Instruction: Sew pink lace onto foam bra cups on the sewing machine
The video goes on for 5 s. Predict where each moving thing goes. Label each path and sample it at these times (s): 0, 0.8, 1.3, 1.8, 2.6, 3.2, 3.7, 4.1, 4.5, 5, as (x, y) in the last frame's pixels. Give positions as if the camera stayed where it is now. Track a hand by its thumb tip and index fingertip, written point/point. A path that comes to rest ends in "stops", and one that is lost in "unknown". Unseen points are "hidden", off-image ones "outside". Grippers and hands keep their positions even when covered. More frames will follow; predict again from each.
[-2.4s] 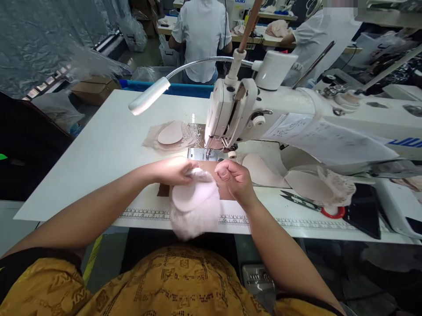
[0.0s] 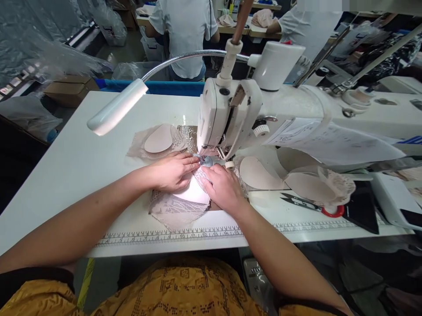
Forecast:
foam bra cup with pink lace: (185, 196) (181, 186) (180, 181) (178, 179) (178, 179) (179, 173) (179, 168) (179, 165) stops
left hand: (189, 179)/(201, 164) (194, 183)/(198, 176) (190, 175)/(196, 169) (197, 182)/(206, 175) (195, 179)/(202, 171) (194, 175)/(202, 170) (193, 173)/(200, 161) (193, 185)/(198, 171) (191, 175)/(186, 179) (190, 182)/(200, 174)
right hand: (204, 177)/(202, 169) (211, 180)/(200, 177) (212, 177)/(200, 170) (214, 174)/(203, 168) (210, 175)/(201, 170) (211, 176)/(202, 173) (210, 175)/(200, 169) (210, 177)/(201, 171) stops

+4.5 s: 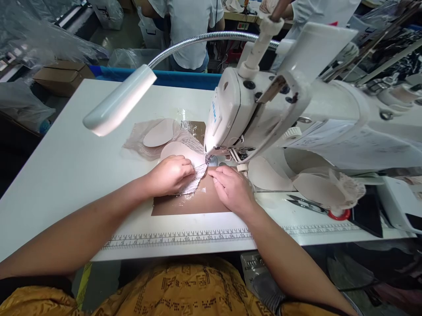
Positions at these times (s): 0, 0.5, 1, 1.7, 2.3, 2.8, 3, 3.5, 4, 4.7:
foam bra cup with pink lace: (183, 162) (182, 162) (182, 160) (182, 161) (182, 161) (183, 160) (182, 159) (182, 156) (182, 152) (179, 150)
left hand: (196, 176)/(190, 179) (196, 183)/(205, 174) (196, 185)/(206, 171) (194, 187)/(202, 182) (195, 190)/(202, 187) (199, 180)/(207, 173) (199, 178)/(206, 171) (199, 177)/(206, 169) (196, 173)/(207, 169) (196, 170)/(202, 157)
right hand: (217, 178)/(207, 173) (215, 180)/(203, 175) (219, 178)/(205, 172) (213, 187)/(201, 185) (216, 188)/(204, 188) (212, 190)/(204, 190) (213, 189)/(205, 190) (214, 183)/(206, 182) (219, 178)/(208, 170) (220, 177)/(207, 168)

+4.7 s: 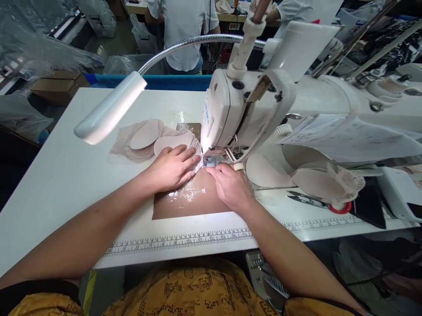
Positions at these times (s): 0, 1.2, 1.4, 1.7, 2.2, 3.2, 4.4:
foam bra cup with pink lace: (177, 153) (184, 174) (184, 175) (178, 173) (177, 169) (170, 157) (167, 150)
left hand: (195, 172)/(199, 158) (193, 183)/(188, 189) (195, 190)/(194, 193) (200, 192)/(205, 178) (197, 184)/(204, 172) (191, 172)/(198, 168) (188, 166)/(192, 156)
right hand: (219, 177)/(205, 169) (207, 185)/(206, 187) (207, 189)/(210, 193) (208, 189)/(210, 193) (210, 186)/(208, 188) (207, 184)/(203, 176) (263, 174)/(257, 170)

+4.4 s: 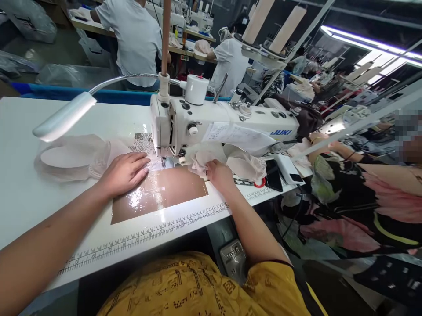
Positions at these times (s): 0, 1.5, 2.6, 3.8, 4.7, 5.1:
foam bra cup with pink lace: (125, 156) (139, 198) (134, 221) (141, 220) (156, 215) (184, 213)
foam bra cup with pink lace: (69, 157) (69, 157) (69, 157) (69, 157) (69, 157) (110, 195)
black thread snips: (243, 182) (231, 190) (159, 189) (161, 186) (170, 181) (175, 201)
left hand: (147, 169)/(151, 161) (133, 178)/(137, 167) (144, 193)/(148, 196) (123, 201)/(139, 188) (98, 163)/(96, 155) (109, 174)/(112, 175)
right hand: (210, 168)/(206, 167) (232, 195)/(230, 187) (157, 193)/(152, 186) (149, 194)/(154, 192) (164, 183)/(156, 178) (174, 202)/(176, 209)

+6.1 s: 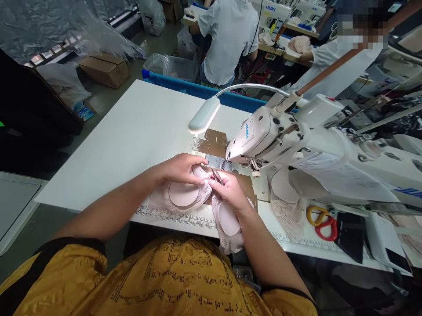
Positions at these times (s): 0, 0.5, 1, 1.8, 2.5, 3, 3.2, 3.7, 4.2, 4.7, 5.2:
foam bra cup with pink lace: (183, 192) (183, 201) (183, 202) (182, 197) (205, 180) (204, 174) (204, 172) (205, 169) (205, 167) (204, 163) (204, 163)
black thread snips: (216, 176) (215, 176) (214, 175) (212, 177) (230, 175) (226, 180) (225, 181) (221, 182) stops
left hand: (204, 184)/(208, 169) (207, 181)/(203, 185) (207, 182)/(202, 185) (200, 181)/(196, 179) (209, 178)/(210, 172) (206, 178)/(219, 171) (210, 176)/(218, 171) (217, 175)/(221, 168) (218, 175)/(222, 169) (220, 178)/(223, 175) (220, 180)/(223, 176)
right hand: (207, 180)/(206, 182) (214, 177)/(207, 172) (206, 179)/(205, 171) (204, 178)/(206, 182) (227, 177)/(222, 174) (231, 185)/(221, 174) stops

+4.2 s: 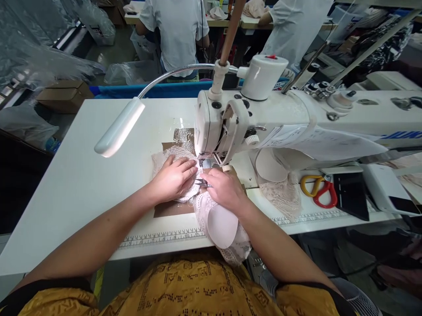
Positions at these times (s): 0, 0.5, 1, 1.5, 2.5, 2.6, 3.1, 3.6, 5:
foam bra cup with pink lace: (223, 226) (223, 227) (222, 228) (222, 227) (223, 232) (222, 232) (214, 240) (207, 247) (224, 231)
foam bra cup with pink lace: (177, 175) (176, 171) (176, 170) (174, 167) (164, 205) (161, 210) (152, 219) (153, 223) (157, 225)
black thread snips: (202, 183) (203, 182) (203, 184) (202, 180) (204, 187) (206, 186) (185, 190) (173, 189) (236, 205)
left hand: (194, 178)/(199, 169) (196, 181)/(201, 176) (197, 184)/(201, 177) (196, 182)/(201, 169) (176, 185)/(175, 180) (177, 189)/(171, 188) (167, 190)/(171, 191) (170, 196)/(172, 197) (155, 209)/(152, 208)
right hand: (211, 183)/(201, 177) (211, 183)/(201, 174) (211, 184)/(201, 177) (210, 181)/(202, 173) (199, 191)/(192, 182) (198, 190)/(192, 179) (184, 196)/(181, 185) (171, 194)/(170, 189) (226, 206)/(233, 207)

